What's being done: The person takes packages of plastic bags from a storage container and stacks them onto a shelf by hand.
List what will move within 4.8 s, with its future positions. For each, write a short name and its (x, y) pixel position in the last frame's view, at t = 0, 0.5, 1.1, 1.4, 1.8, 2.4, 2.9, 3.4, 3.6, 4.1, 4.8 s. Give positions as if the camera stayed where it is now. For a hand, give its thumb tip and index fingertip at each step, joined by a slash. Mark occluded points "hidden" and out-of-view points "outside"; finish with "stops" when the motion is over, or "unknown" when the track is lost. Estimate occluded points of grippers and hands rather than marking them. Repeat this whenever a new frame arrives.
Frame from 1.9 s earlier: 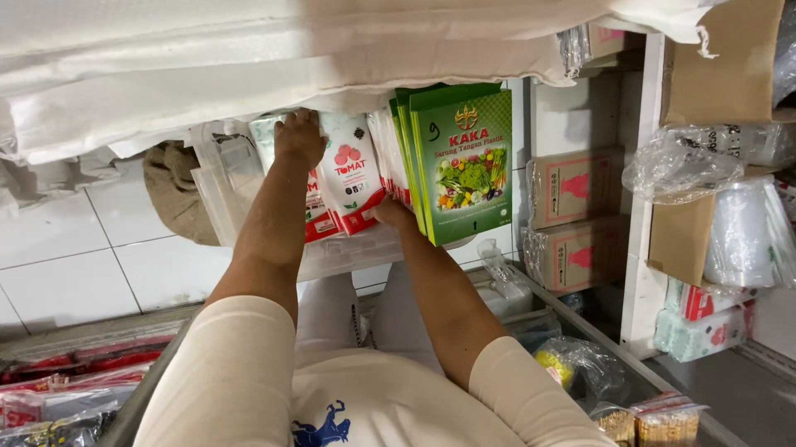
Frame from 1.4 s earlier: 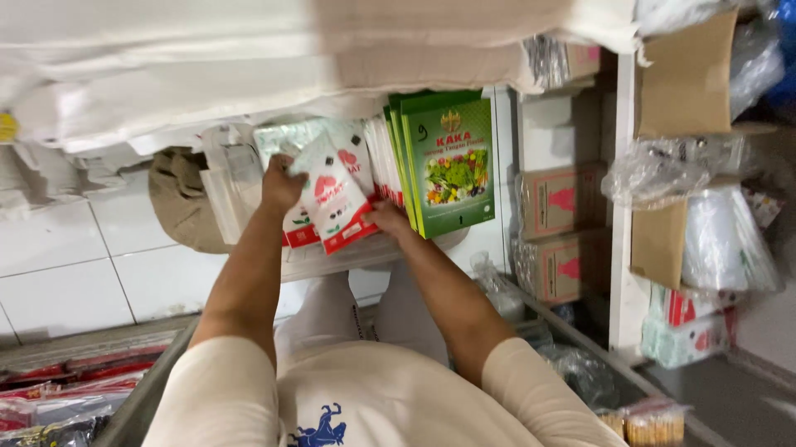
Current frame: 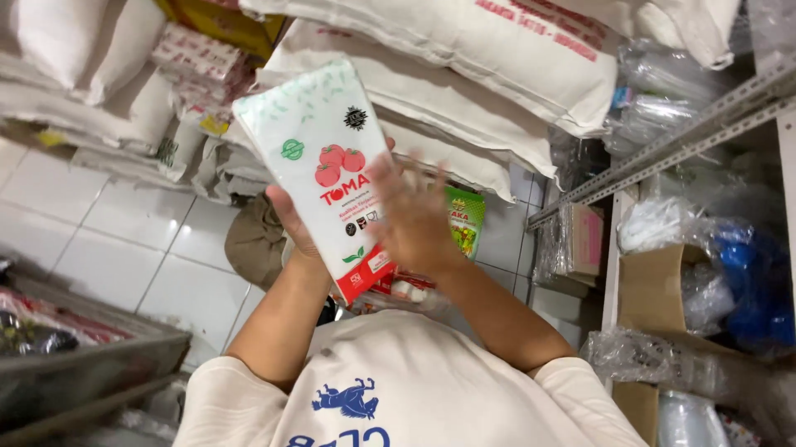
white and red TOMAT plastic bag pack: (333, 180) (342, 217) (426, 142) (458, 151) (413, 173) (401, 190) (378, 208) (470, 251) (513, 265) (602, 319) (795, 378)
left hand: (269, 190)/(346, 131) (266, 229)/(325, 172) (472, 287)/(456, 209) (455, 237)/(441, 162) (472, 205)/(453, 116) (390, 164)/(399, 148) (361, 149)/(371, 135) (534, 232)/(532, 231) (604, 261)/(600, 258) (730, 333)/(732, 323) outside
right hand: (363, 237)/(371, 172) (300, 187)/(313, 108) (465, 177)/(388, 130) (505, 189)/(434, 126) (468, 188)/(437, 120) (373, 223)/(429, 140) (416, 274)/(407, 255) (517, 323)/(519, 302) (582, 371)/(578, 356) outside outside

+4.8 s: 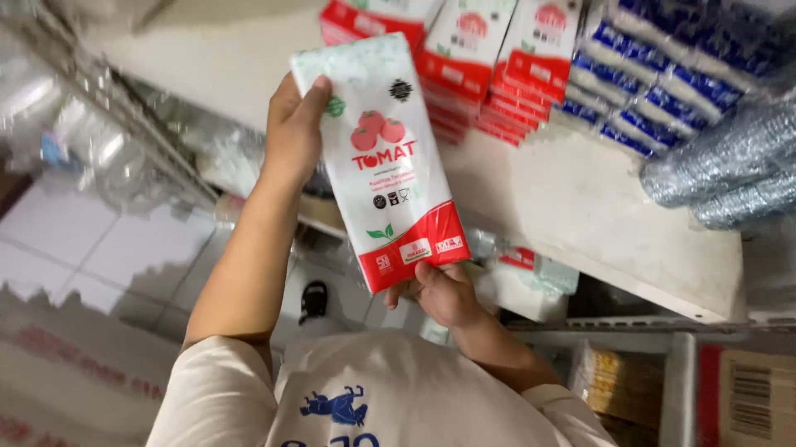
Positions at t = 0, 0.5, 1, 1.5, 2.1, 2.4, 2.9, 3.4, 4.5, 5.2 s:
white and red TOMAT plastic bag pack: (381, 159) (389, 34) (413, 34) (386, 14) (386, 14) hidden hidden hidden hidden hidden
left hand: (323, 80)/(334, 66) outside outside outside (227, 220)/(246, 211) (214, 377)/(234, 365) outside outside outside outside
right hand: (426, 262)/(401, 236) (367, 63)/(347, 76) (381, 38)/(357, 51) (357, 105)/(342, 117) (426, 226)/(415, 225) (373, 287)/(363, 287) outside outside outside outside

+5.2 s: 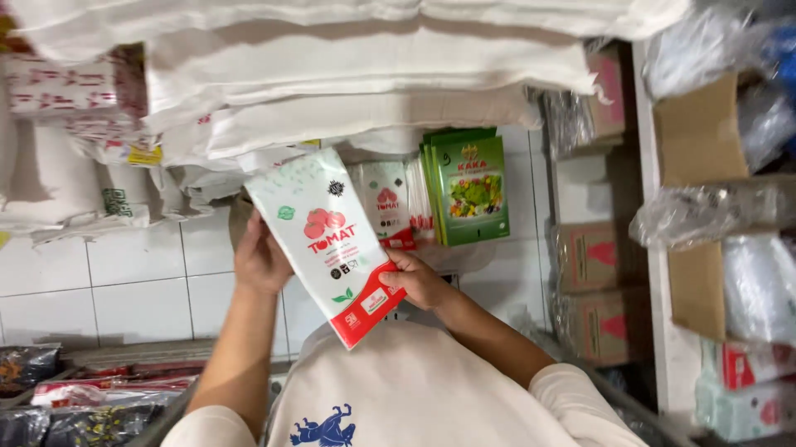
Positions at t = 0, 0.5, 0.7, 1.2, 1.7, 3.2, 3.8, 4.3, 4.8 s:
white and red TOMAT plastic bag pack: (328, 242) (277, 282) (283, 278) (303, 308) (289, 280) (618, 317) (745, 354) outside outside
left hand: (251, 225)/(274, 199) (177, 309)/(270, 185) (190, 310)/(289, 186) (218, 319)/(283, 207) (265, 331)/(281, 215) (586, 320)/(582, 293) (775, 333)/(763, 321) outside outside
right hand: (381, 276)/(363, 256) (359, 301)/(355, 264) (327, 353)/(291, 300) (261, 296)/(232, 210) (304, 304)/(299, 175) (592, 309)/(645, 247) (672, 388)/(665, 370) outside outside

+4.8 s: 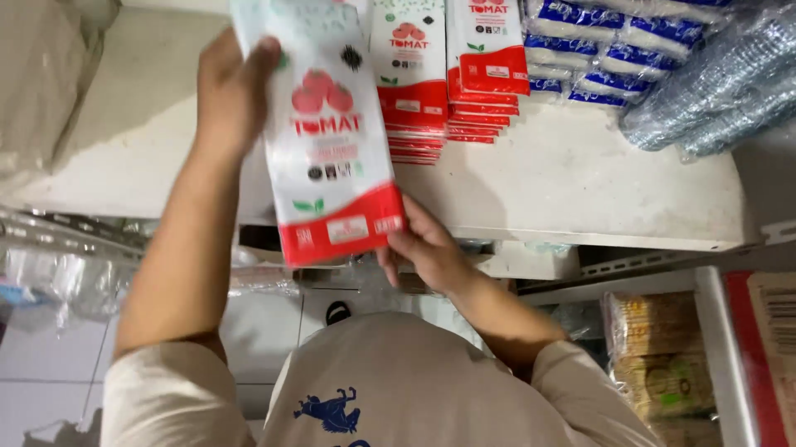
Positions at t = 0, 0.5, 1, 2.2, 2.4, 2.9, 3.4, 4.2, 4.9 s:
white and red TOMAT plastic bag pack: (323, 124) (308, 27) (308, 9) hidden hidden hidden hidden hidden hidden
left hand: (270, 42)/(278, 42) outside outside outside outside outside outside outside outside
right hand: (395, 233)/(379, 188) (325, 127)/(335, 80) (344, 128)/(354, 74) (394, 442)/(365, 444) outside outside outside outside outside

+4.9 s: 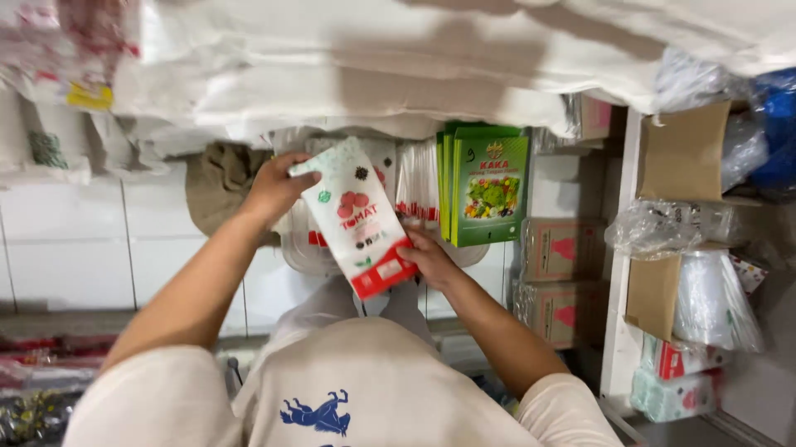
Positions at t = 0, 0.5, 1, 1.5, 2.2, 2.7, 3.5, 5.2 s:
white and red TOMAT plastic bag pack: (357, 217) (344, 186) (369, 160) (370, 204) (592, 212) (656, 258) (795, 289) outside
left hand: (318, 177)/(313, 162) (240, 176)/(346, 143) (287, 146)/(391, 116) (305, 168)/(386, 150) (560, 372)/(608, 308) (683, 375)/(742, 301) outside outside
right hand: (399, 249)/(389, 232) (404, 248)/(397, 211) (352, 241)/(376, 170) (371, 144)/(414, 69) (629, 258)/(573, 163) (690, 298)/(644, 212) (758, 321)/(767, 289) outside

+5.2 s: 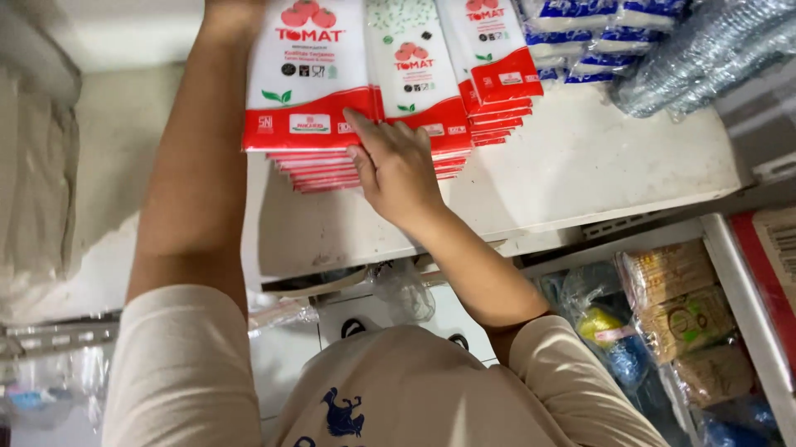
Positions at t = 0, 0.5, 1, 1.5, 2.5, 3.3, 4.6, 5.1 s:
white and red TOMAT plastic bag pack: (308, 52) (311, 33) (279, 37) (279, 37) hidden hidden hidden hidden
left hand: outside (217, 5)/outside (260, 251)/(224, 220) outside outside outside outside outside
right hand: (355, 151)/(351, 112) (361, 190)/(372, 133) (410, 286)/(386, 259) (423, 401)/(395, 399) outside outside outside outside

